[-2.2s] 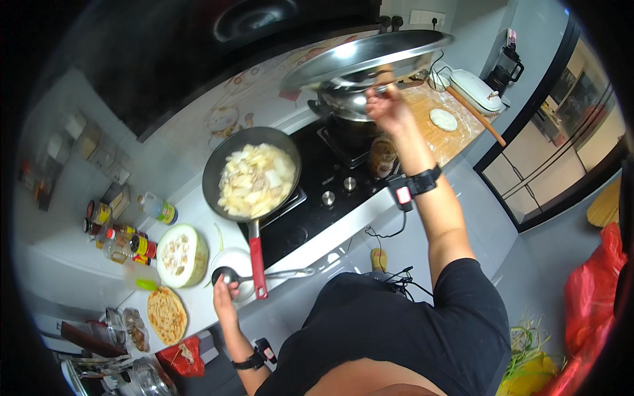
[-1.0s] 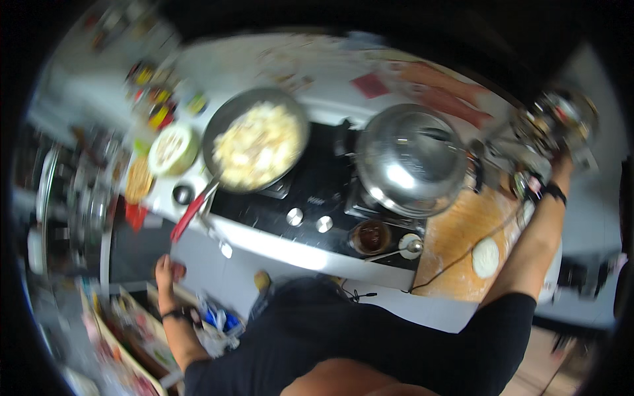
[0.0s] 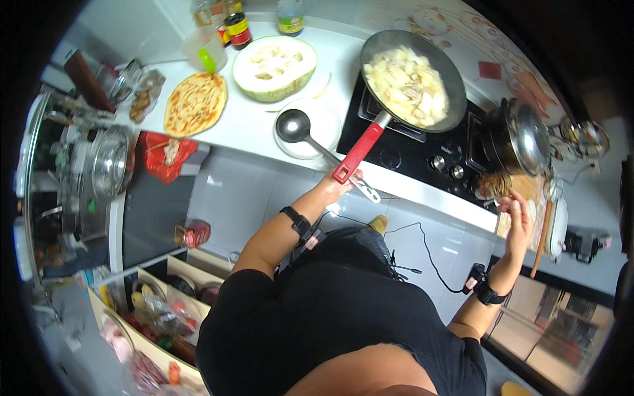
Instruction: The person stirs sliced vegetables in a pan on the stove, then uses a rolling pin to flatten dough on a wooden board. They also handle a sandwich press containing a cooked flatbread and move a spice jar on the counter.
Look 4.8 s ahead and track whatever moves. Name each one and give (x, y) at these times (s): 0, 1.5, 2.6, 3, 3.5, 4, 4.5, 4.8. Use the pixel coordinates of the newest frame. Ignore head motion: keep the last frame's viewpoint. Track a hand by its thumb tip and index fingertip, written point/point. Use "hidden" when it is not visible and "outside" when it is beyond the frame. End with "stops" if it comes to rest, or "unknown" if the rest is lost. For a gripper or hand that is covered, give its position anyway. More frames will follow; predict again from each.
metal ladle: (322, 150) (441, 71) (441, 127) (428, 92) (418, 100) (460, 91) (432, 91) (473, 104)
left hand: (353, 168)/(357, 169) (355, 163)/(354, 146) (365, 166)/(368, 151) stops
right hand: (515, 203)/(511, 190) (455, 90)/(453, 89) (478, 160)/(475, 153) (460, 133)/(454, 123) (464, 135)/(453, 121) (469, 108)/(465, 108) (471, 125)/(467, 119) (513, 163)/(510, 148)

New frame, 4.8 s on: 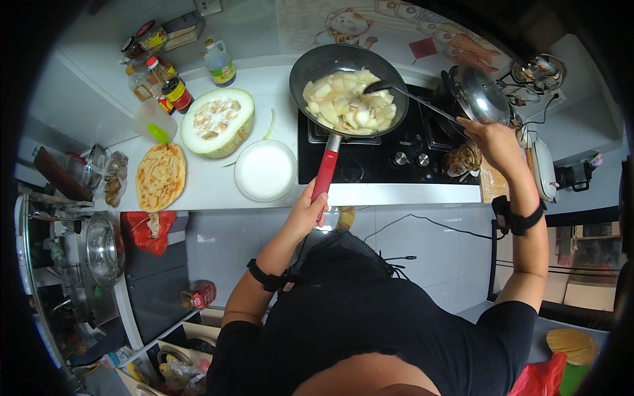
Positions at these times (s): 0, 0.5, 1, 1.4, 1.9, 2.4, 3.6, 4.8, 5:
metal ladle: (406, 94) (399, 97) (383, 85) (368, 101) (387, 108) (363, 93) (380, 69) (372, 106) (404, 81)
right hand: (469, 134)/(461, 120) (441, 126)/(436, 116) (401, 99)/(399, 103) (419, 131)/(412, 124) (427, 136)/(419, 126) (402, 118)/(397, 109) (400, 85)/(397, 81) (417, 135)/(411, 125) (432, 110)/(429, 104)

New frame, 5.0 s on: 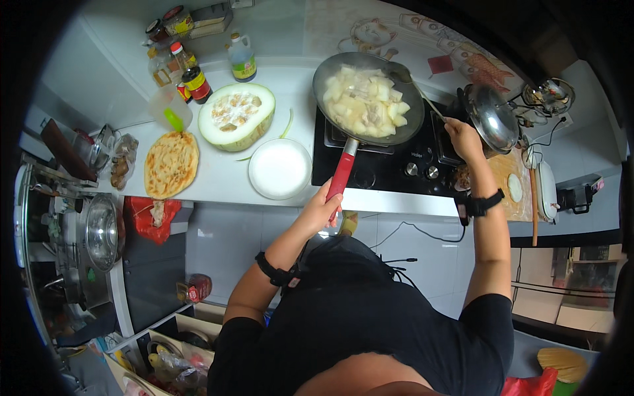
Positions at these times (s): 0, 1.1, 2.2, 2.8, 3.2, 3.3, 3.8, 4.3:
metal ladle: (422, 94) (401, 132) (399, 82) (407, 108) (413, 110) (408, 105) (402, 106) (412, 108)
left hand: (341, 196)/(339, 178) (339, 195)/(339, 177) (341, 195)/(337, 176) (339, 198)/(336, 178) (339, 197)/(336, 178) (339, 197)/(336, 178) (340, 195)/(337, 176) (326, 191)/(318, 177)
right hand: (446, 125)/(444, 118) (446, 169)/(441, 158) (428, 111)/(425, 105) (451, 144)/(445, 132) (445, 141)/(441, 133) (441, 137)/(437, 128) (437, 145)/(432, 134) (436, 160)/(434, 149)

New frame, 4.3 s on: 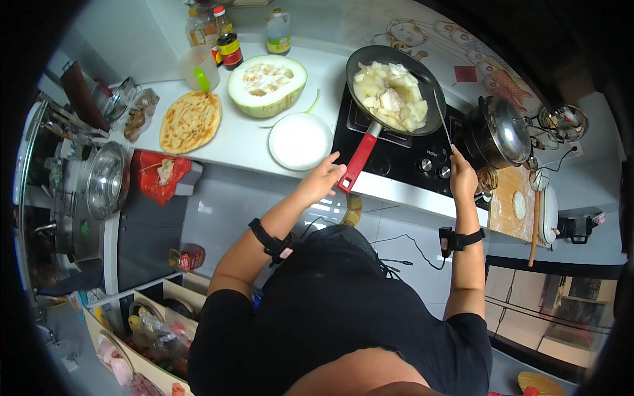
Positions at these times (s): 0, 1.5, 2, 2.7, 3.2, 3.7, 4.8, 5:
steel pan lid: (567, 123) (567, 123) (567, 123) (562, 119) (570, 123) (571, 148) (396, 91) (395, 91)
metal ladle: (437, 104) (325, 157) stops
left hand: (344, 167)/(337, 155) (231, 170)/(232, 165) (244, 145)/(240, 139) (195, 234)/(193, 232) (200, 235)/(202, 238) (212, 212)/(211, 210) (230, 220)/(228, 213) (243, 212)/(239, 202)
right hand: (451, 159)/(451, 148) (345, 187)/(340, 193) (505, 190)/(495, 188) (564, 139)/(561, 139) (574, 141)/(570, 141) (579, 170)/(582, 166) (407, 71)/(412, 61) (419, 71)/(427, 64)

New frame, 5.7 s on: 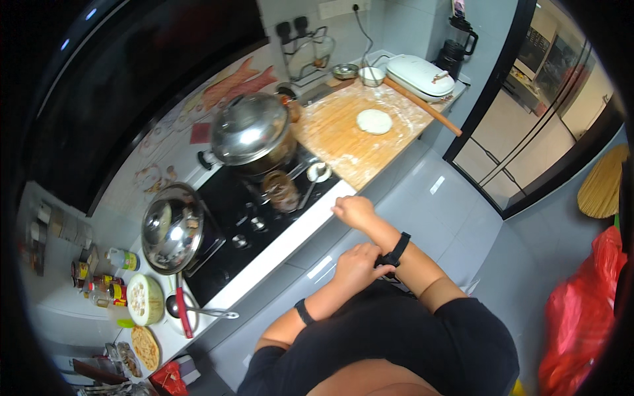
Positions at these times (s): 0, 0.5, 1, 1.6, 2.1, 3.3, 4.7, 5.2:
white sandwich press: (420, 77) (420, 77) (420, 77) (420, 77) (420, 77) (420, 77) (418, 76) (406, 74)
left hand: (392, 270)/(381, 255) (464, 201)/(458, 192) (446, 143)/(438, 137) (425, 125)/(420, 124) (438, 117)/(434, 120) (470, 109)/(465, 104) (439, 141)/(434, 144) (424, 126)/(419, 130)
right hand: (334, 209)/(341, 208) (424, 160)/(420, 160) (428, 144)/(422, 135) (464, 25)/(464, 21) (462, 16)/(457, 14) (444, 74)/(448, 64) (412, 32)/(408, 31) (385, 14)/(383, 17)

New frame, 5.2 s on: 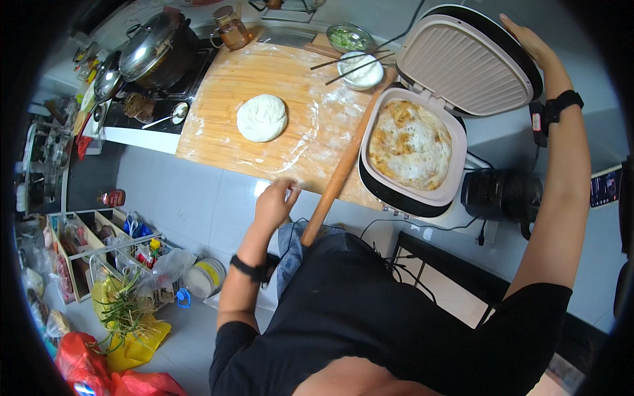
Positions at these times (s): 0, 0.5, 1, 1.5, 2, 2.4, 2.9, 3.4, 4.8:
white sandwich press: (426, 124) (427, 122) (424, 126) (423, 137) stops
pair of black chopsticks: (352, 64) (365, 60) (364, 58) (351, 89) (443, 193) (468, 231) (458, 219) (445, 220) (430, 171)
pale half-browned flatbread: (409, 145) (409, 145) (409, 145) (409, 145) (409, 145) (409, 145) (407, 141) (406, 138) (424, 143)
left hand: (300, 187)/(293, 182) (339, 90)/(327, 61) (325, 79)/(323, 76) (315, 120)/(315, 105) (412, 240)/(423, 217) (345, 213)/(343, 195) (330, 201)/(325, 184) (336, 198)/(331, 180) (306, 188)/(303, 170)
right hand: (494, 29)/(496, 37) (487, 0)/(491, 17) (498, 11)/(496, 12) (471, 49)/(470, 39) (414, 210)/(419, 206) (477, 230)/(470, 223) (471, 225)/(466, 218) (455, 231)/(450, 223) (426, 168)/(427, 162)

